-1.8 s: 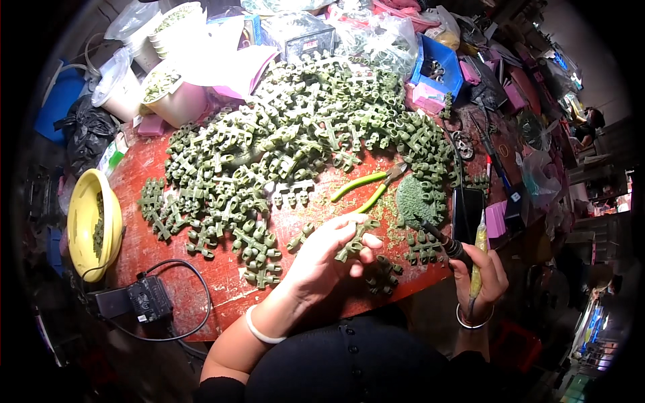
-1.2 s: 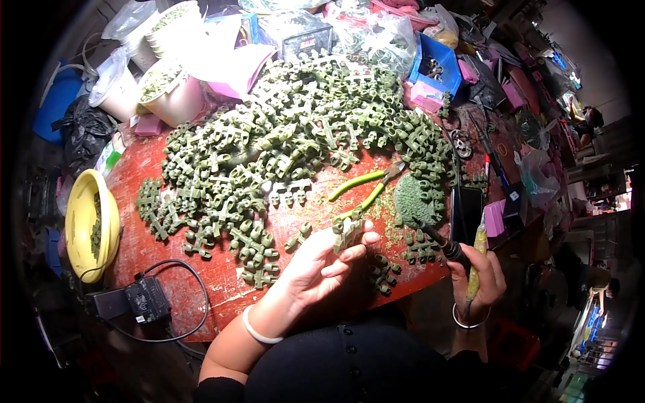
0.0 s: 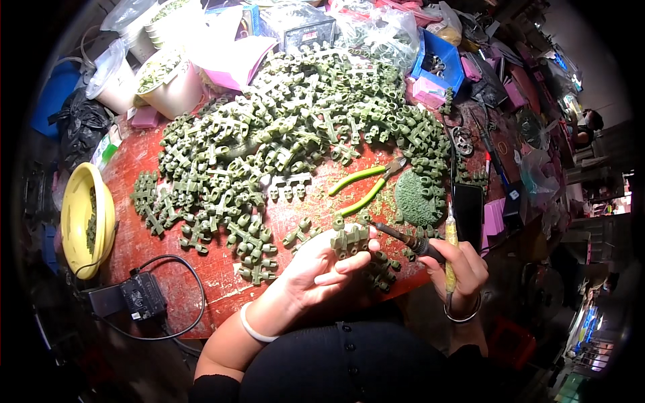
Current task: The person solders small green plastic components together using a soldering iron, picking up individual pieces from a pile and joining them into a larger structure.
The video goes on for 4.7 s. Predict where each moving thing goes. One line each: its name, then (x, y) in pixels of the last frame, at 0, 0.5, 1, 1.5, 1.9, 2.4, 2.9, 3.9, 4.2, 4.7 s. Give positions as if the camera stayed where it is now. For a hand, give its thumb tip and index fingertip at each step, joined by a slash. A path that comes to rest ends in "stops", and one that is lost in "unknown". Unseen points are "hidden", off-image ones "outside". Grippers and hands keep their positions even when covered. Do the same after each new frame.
black soldering iron: (418, 245) (420, 245) (444, 232) (452, 228) (450, 230) (452, 254) (433, 260) stops
yellow-handled pointed tool: (451, 249) (452, 249) (473, 244) (474, 240) (474, 240) (479, 252) (465, 258) stops
green branched plastic assembly: (350, 240) (350, 241) (359, 239) (372, 237) (366, 243) (367, 249) stops
left hand: (346, 232)/(377, 239) (347, 231)/(376, 241) (354, 231)/(369, 230) (366, 250)/(364, 228) (360, 250)/(362, 232) (350, 254)/(364, 234) stops
right hand: (423, 257)/(438, 242) (422, 258)/(438, 240) (447, 246)/(462, 233) (456, 240)/(467, 231) (456, 241)/(466, 230) (449, 265)/(465, 246) (434, 273)/(449, 252) stops

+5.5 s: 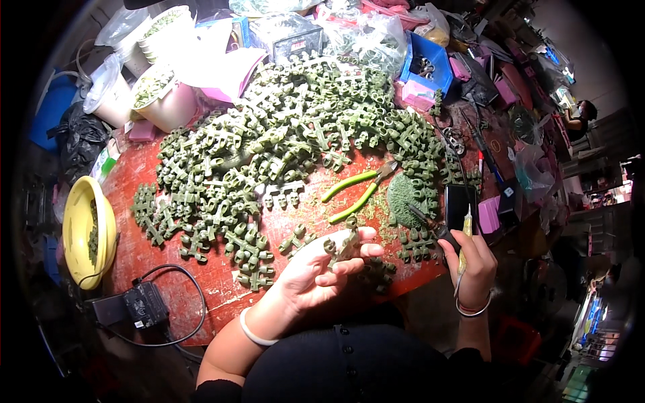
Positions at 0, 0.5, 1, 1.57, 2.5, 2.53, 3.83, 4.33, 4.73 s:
black soldering iron: (440, 231) (438, 245) (451, 237) (447, 242) (455, 238) (456, 239) (449, 241) (447, 243) (432, 251)
yellow-handled pointed tool: (466, 241) (466, 246) (475, 247) (474, 250) (480, 250) (481, 251) (474, 251) (474, 252) (461, 256)
green branched plastic assembly: (343, 247) (336, 252) (339, 249) (358, 252) stops
left hand: (340, 231)/(369, 232) (343, 243)/(369, 248) (351, 242)/(347, 235) (332, 239)/(324, 221) (351, 185)/(354, 178) (349, 186)/(354, 179) (354, 252)/(354, 250) (330, 236)/(333, 233) (327, 269)/(331, 222)
right hand: (447, 244)/(458, 233) (436, 256)/(451, 238) (448, 249)/(463, 235) (447, 253)/(463, 239) (453, 251)/(471, 238) (453, 251)/(471, 238) (447, 252)/(464, 238) (444, 254)/(462, 240) (432, 264)/(448, 249)

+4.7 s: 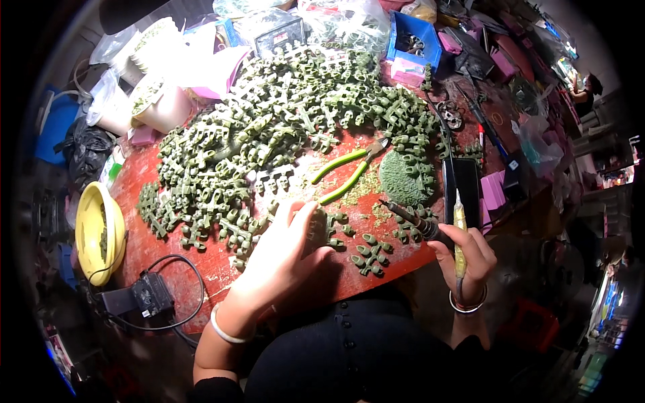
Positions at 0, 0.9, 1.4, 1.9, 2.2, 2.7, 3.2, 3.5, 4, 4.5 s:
black soldering iron: (428, 229) (443, 206) (439, 211) (436, 213) (412, 239) (396, 242) stops
yellow-handled pointed tool: (461, 233) (467, 218) (463, 222) (461, 227) (442, 243) (426, 246) stops
green branched plastic assembly: (336, 230) (322, 228) (323, 238) (332, 220) (340, 222) (339, 224) (338, 224) (338, 224) (339, 224) hidden
left hand: (321, 251)/(320, 203) (300, 236)/(305, 232) (312, 258)/(312, 247) (319, 244)/(317, 234) (327, 244)/(325, 234) stops
right hand: (430, 242)/(445, 225) (448, 221)/(457, 205) (444, 226)/(452, 210) (440, 230)/(449, 213) (418, 252)/(429, 233) (402, 256)/(412, 237) stops

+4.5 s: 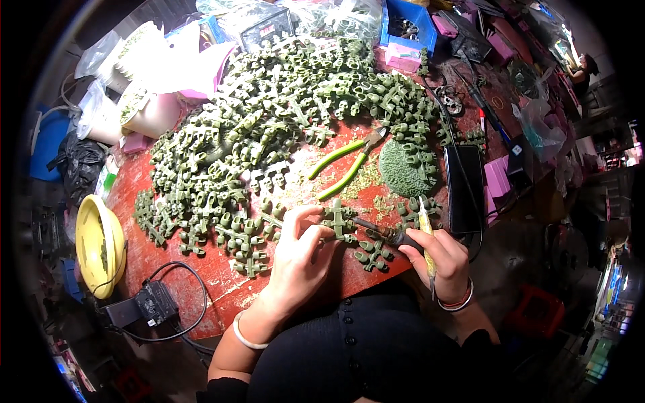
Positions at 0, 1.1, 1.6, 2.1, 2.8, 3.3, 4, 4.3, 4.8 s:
black soldering iron: (396, 237) (396, 236) (396, 237) (396, 237) (396, 237) (397, 236) (405, 231) (442, 204) (442, 204)
yellow-handled pointed tool: (427, 239) (428, 238) (428, 239) (428, 239) (428, 239) (429, 239) (437, 235) (468, 215) (467, 214)
right hand: (404, 250)/(412, 230) (407, 248)/(413, 230) (407, 250)/(414, 230) (408, 250)/(414, 232) (408, 250)/(415, 231) (408, 249)/(415, 230) (415, 244)/(424, 225) (445, 219)/(456, 204) (446, 218)/(456, 204)

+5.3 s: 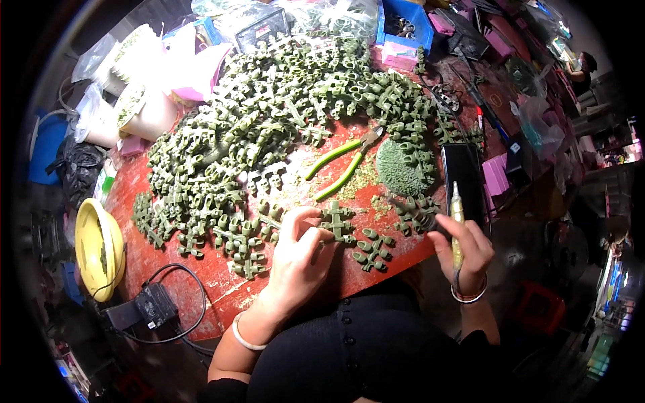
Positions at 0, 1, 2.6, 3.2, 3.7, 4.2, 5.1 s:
black soldering iron: (429, 222) (394, 236) (396, 235) (397, 236) (409, 227) (436, 205) (437, 204)
yellow-handled pointed tool: (458, 226) (422, 241) (427, 238) (428, 238) (440, 230) (460, 215) (463, 215)
left hand: (330, 244)/(327, 237) (315, 240)/(313, 236) (332, 243)/(327, 236) stops
right hand: (434, 232)/(445, 215) (403, 249)/(412, 230) (408, 247)/(414, 229) (408, 247)/(414, 229) (416, 240)/(426, 222) (439, 219)/(450, 204) (440, 218)/(452, 204)

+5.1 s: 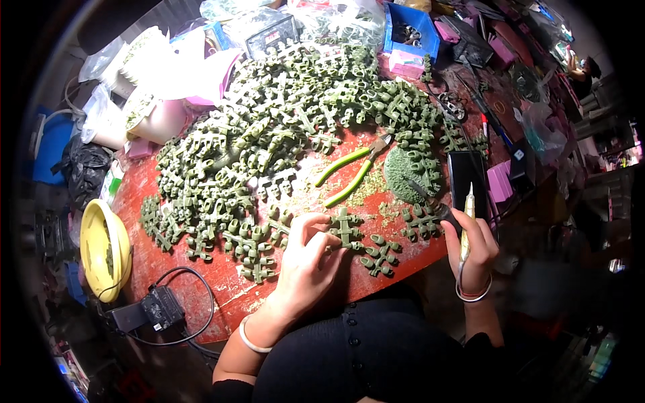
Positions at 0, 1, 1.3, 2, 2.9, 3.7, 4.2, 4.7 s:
black soldering iron: (442, 212) (417, 245) (416, 245) (445, 209) (430, 239) (409, 252) (407, 253) hidden
yellow-handled pointed tool: (468, 222) (450, 249) (451, 249) (470, 219) (464, 241) (443, 250) (440, 251) hidden
green branched plastic assembly: (346, 229) (350, 226) (350, 226) (357, 233) (349, 254) stops
left hand: (339, 250)/(334, 242) (342, 249)/(337, 239) (342, 249)/(338, 239) (341, 251)/(336, 238) (333, 233)/(335, 218) (333, 234)/(337, 226) stops
right hand: (445, 225)/(457, 211) (423, 257)/(435, 236) (423, 256)/(434, 236) (449, 223)/(459, 208) (436, 252)/(447, 231) (418, 265)/(425, 243) (417, 265)/(422, 244) unknown

